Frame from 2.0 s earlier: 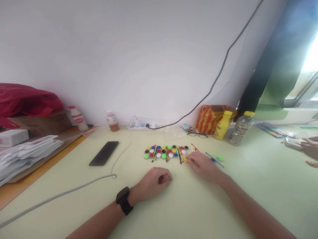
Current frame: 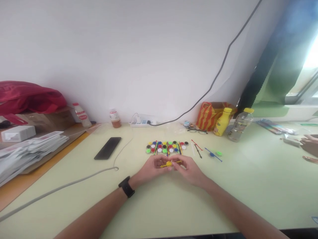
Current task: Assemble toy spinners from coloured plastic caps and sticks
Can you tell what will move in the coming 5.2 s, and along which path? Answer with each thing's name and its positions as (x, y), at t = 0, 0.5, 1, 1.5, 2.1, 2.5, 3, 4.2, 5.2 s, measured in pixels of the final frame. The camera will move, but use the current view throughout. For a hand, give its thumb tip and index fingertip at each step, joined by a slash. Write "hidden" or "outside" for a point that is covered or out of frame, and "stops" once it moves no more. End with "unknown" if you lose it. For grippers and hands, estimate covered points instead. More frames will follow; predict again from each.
yellow plastic stick: (171, 164) (172, 165) (171, 165) (171, 167) (172, 170) (173, 167) (172, 163) (171, 163) (168, 158)
left hand: (172, 170)/(173, 164) (173, 170)/(175, 164) (170, 168)/(170, 166) (171, 170)/(170, 169) (172, 169)/(172, 165) (170, 165)/(170, 161) (170, 164)/(170, 161) (170, 162)/(170, 160) (167, 159)/(166, 159)
right hand: (172, 164)/(168, 163) (174, 167)/(175, 167) (176, 164)/(177, 162) (174, 166)/(175, 164) (178, 157)/(178, 154) (180, 160)/(176, 154) (175, 163)/(180, 169) (178, 159)/(179, 163) (179, 156)/(181, 162)

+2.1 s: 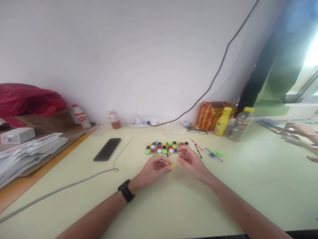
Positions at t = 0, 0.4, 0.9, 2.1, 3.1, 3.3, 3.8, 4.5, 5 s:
yellow plastic cap: (172, 166) (171, 164) (171, 162) (170, 162) (167, 158) (170, 161) (177, 172) hidden hidden
yellow plastic stick: (171, 171) (172, 168) (171, 163) (171, 164) (168, 159) (170, 162) (173, 166) hidden hidden
left hand: (172, 169)/(172, 166) (170, 165)/(170, 161) (170, 165)/(170, 161) (169, 163)/(170, 161) (166, 160)/(165, 160) (169, 167)/(166, 163) (173, 172)/(169, 167) (171, 167)/(168, 169) (171, 169)/(168, 170)
right hand: (178, 158)/(178, 154) (179, 160)/(176, 155) (174, 164)/(180, 170) (177, 159)/(179, 164) (179, 156)/(180, 163) (176, 161)/(178, 167) (180, 175)/(187, 177) (218, 160)/(218, 160) (197, 154)/(193, 150)

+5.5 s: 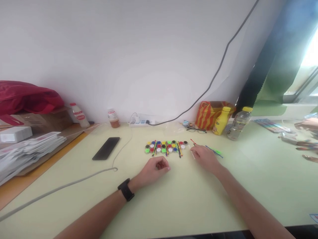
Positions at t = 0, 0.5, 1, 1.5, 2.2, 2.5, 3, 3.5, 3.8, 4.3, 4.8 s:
white plastic cap: (183, 147) (183, 147) (183, 147) (183, 147) (183, 147) (183, 147) (177, 167) (173, 165) (173, 167) (170, 167) (171, 169)
white plastic stick: (193, 154) (190, 146) (189, 146) (188, 146) (183, 164) (179, 164) (175, 167) (170, 166) (171, 166) (168, 167) (170, 168)
left hand: (170, 169)/(168, 170) (170, 169)/(168, 170) (171, 170)/(168, 171) (170, 169)/(168, 171) (172, 175)/(171, 166) (173, 179)/(174, 165) (171, 173)/(172, 164) (171, 174)/(176, 165) (171, 174)/(175, 168) (170, 170)/(171, 169) (171, 176)/(171, 174)
right hand: (196, 153)/(192, 154) (196, 148)/(194, 149) (194, 148)/(189, 147) (193, 149)/(188, 148) (187, 164)/(184, 167) (183, 161)/(181, 165) (180, 167)/(179, 163) (174, 166)/(176, 163) stops

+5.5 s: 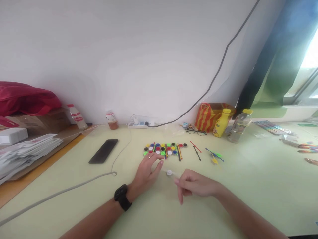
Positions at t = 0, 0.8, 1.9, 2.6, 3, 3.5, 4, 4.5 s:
white plastic stick: (169, 173) (169, 172) (169, 172) (170, 166) (182, 166) (199, 166) (219, 166) (219, 166)
black plastic stick: (197, 153) (197, 153) (186, 150) (172, 176) (206, 162) (190, 149) stops
left hand: (161, 161)/(164, 160) (162, 160)/(163, 163) (161, 159)/(162, 163) (160, 159)/(161, 162) (161, 160)/(162, 164) (162, 162)/(163, 166) stops
right hand: (173, 178)/(180, 201) (200, 152)/(197, 151) (188, 153)/(186, 150) (177, 178)/(174, 179) (214, 167)/(209, 165) (196, 151)/(190, 149) (192, 152)/(190, 154) (191, 153)/(191, 154)

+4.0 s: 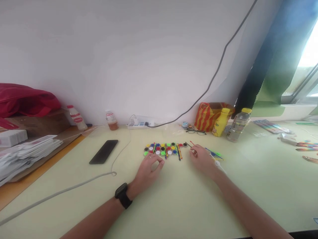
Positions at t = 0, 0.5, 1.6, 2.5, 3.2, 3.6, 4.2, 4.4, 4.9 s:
black plastic cap: (185, 144) (185, 144) (192, 168) (173, 181) (167, 170) (167, 167) (168, 168) (169, 169) (169, 165)
black plastic stick: (190, 147) (190, 147) (196, 164) (171, 162) (163, 173) (165, 170) (165, 170) (168, 171) (171, 168)
left hand: (163, 161)/(163, 166) (163, 162)/(163, 168) (165, 165)/(166, 169) (173, 189)/(172, 171) (171, 176)/(171, 171) (171, 173)/(172, 166) (169, 172)/(168, 171) (170, 174)/(170, 172) (169, 170)/(168, 165)
right hand: (192, 152)/(190, 153) (192, 153)/(191, 154) (201, 157)/(205, 158) (177, 167)/(176, 169) (171, 169)/(171, 171) (173, 168)/(172, 170) (173, 167)/(173, 167) (174, 166)/(174, 166) (179, 162)/(174, 153)

